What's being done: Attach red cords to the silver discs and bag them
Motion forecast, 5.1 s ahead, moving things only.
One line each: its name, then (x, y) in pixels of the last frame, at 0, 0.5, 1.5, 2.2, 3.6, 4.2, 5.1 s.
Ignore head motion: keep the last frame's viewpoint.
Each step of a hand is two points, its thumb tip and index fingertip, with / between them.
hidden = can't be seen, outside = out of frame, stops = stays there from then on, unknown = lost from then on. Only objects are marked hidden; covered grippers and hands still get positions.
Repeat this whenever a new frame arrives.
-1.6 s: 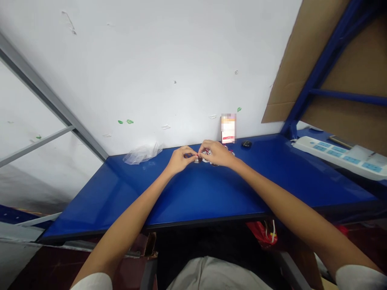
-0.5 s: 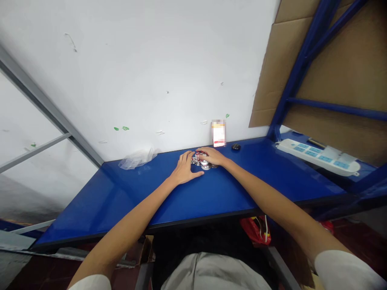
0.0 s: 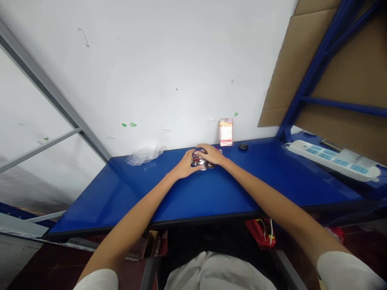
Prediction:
small clear zip bag: hidden (152, 150) (186, 146) (191, 149) (193, 154) stops
left hand: (204, 167)/(199, 150) (161, 148)/(158, 142) (189, 148)/(183, 145) (191, 151)/(187, 148) (195, 161)/(195, 148) (195, 161)/(196, 147) (196, 161)/(196, 151)
right hand: (197, 153)/(195, 148) (201, 154)/(199, 156) (200, 145)/(196, 144) (196, 149)/(199, 152) (197, 149)/(195, 157) (194, 151)/(197, 160) (197, 158)/(200, 162)

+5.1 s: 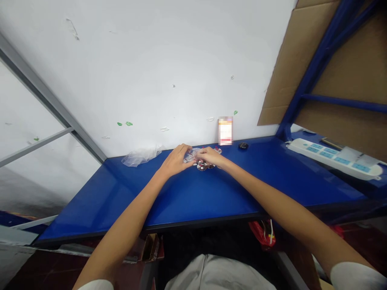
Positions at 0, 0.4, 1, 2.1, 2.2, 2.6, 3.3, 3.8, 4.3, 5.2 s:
small clear zip bag: (190, 155) (190, 153) (190, 144) (190, 153) (190, 154) (190, 152) (193, 157) (198, 155) (196, 154) (193, 159)
silver disc with red cord: hidden hidden (201, 139) (198, 145) (198, 145) (195, 148) (195, 159) (197, 158) (196, 158) (192, 163)
left hand: (195, 161)/(194, 151) (193, 159)/(192, 150) (191, 153)/(191, 150) (190, 150)/(200, 157) (190, 151)/(199, 159) (188, 153)/(197, 157) (191, 161)/(207, 160) (196, 159)/(205, 151) (201, 162)/(205, 153) (197, 170)/(197, 164)
right hand: (196, 157)/(199, 161) (196, 152)/(198, 157) (200, 143)/(200, 135) (197, 147)/(195, 139) (196, 148)/(193, 140) (197, 148)/(192, 135) (195, 145)/(192, 144) (200, 143)/(197, 144) (197, 144)/(195, 144) (196, 163)/(188, 160)

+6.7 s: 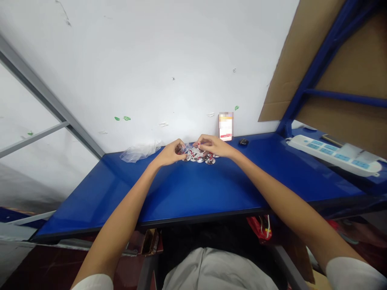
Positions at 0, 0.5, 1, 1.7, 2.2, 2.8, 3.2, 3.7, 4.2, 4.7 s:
silver disc with red cord: (193, 151) (193, 149) (190, 149) (188, 152) (189, 152) (183, 156) (188, 157) (192, 150) stops
left hand: (186, 157)/(184, 150) (188, 157)/(186, 150) (189, 156)/(188, 148) (191, 157)/(190, 148) (199, 157)/(198, 149) (190, 151)/(189, 146) (194, 155)/(202, 152) (187, 143)/(192, 139) (190, 145)/(193, 142) (191, 145)/(191, 148)
right hand: (197, 149)/(199, 147) (194, 145)/(197, 140) (195, 151)/(195, 141) (191, 151)/(191, 142) (192, 142)/(194, 137) (195, 146)/(193, 139) (191, 148)/(192, 149) (195, 142)/(199, 142) (198, 143)/(195, 144) (195, 146)/(194, 146)

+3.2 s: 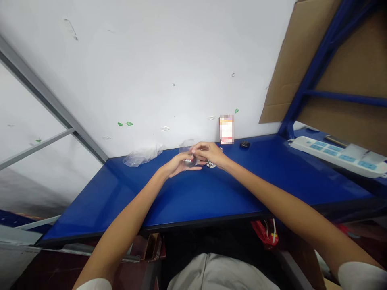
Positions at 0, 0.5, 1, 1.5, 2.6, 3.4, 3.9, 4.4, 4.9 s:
silver disc with red cord: (190, 160) (193, 153) (194, 155) stops
left hand: (195, 158)/(203, 155) (188, 146)/(193, 142) (191, 148)/(194, 146) (192, 148)/(193, 151) (191, 146)/(190, 157) (191, 147)/(193, 149) (191, 146)/(194, 150) (193, 148)/(192, 151) (190, 146)/(190, 154)
right hand: (192, 151)/(193, 152) (195, 146)/(200, 145) (199, 146)/(196, 147) (196, 149)/(195, 149) (196, 150)/(198, 154) (199, 151)/(195, 148) (201, 140)/(197, 146) (195, 151)/(195, 152) (195, 148)/(203, 155)

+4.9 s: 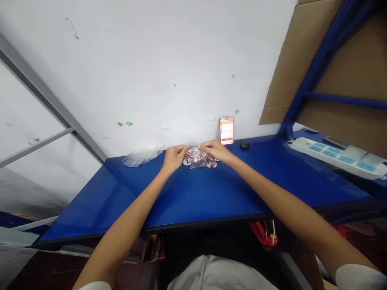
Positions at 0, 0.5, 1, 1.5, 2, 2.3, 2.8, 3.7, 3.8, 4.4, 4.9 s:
small clear zip bag: (195, 157) (196, 156) (195, 156) (196, 156) (196, 157) (195, 156) (193, 157) (169, 151) (174, 152) stops
left hand: (190, 146)/(190, 154) (194, 149)/(193, 150) (193, 151)/(192, 148) (190, 150)/(193, 150) (194, 153)/(191, 147) (194, 151)/(194, 153) (193, 152)/(192, 152) (171, 151)/(172, 152) (172, 155)/(176, 154) (181, 153)/(182, 155) (174, 155)/(175, 155)
right hand: (196, 148)/(203, 155) (196, 146)/(199, 153) (197, 150)/(194, 148) (202, 149)/(198, 149) (196, 152)/(197, 149) (196, 152)/(195, 150) (196, 154)/(196, 155) stops

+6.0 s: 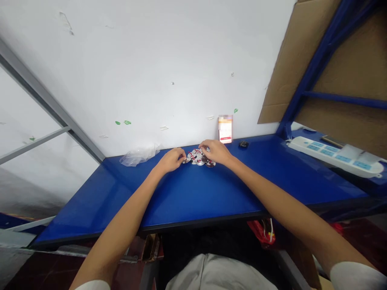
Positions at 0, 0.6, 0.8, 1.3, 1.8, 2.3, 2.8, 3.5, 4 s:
small clear zip bag: hidden hidden hidden hidden hidden (140, 159) (136, 157) (139, 143) (166, 149)
left hand: (184, 158)/(186, 160) (187, 160)/(186, 160) (186, 156)/(186, 155) (148, 154)/(144, 154) unknown
right hand: (203, 148)/(199, 149) (203, 149)/(199, 150) (202, 149)/(198, 150) (202, 149)/(198, 149) (202, 148)/(198, 149) (201, 149)/(198, 149) (200, 150)/(197, 150) (217, 131)/(213, 130) (229, 117)/(231, 116)

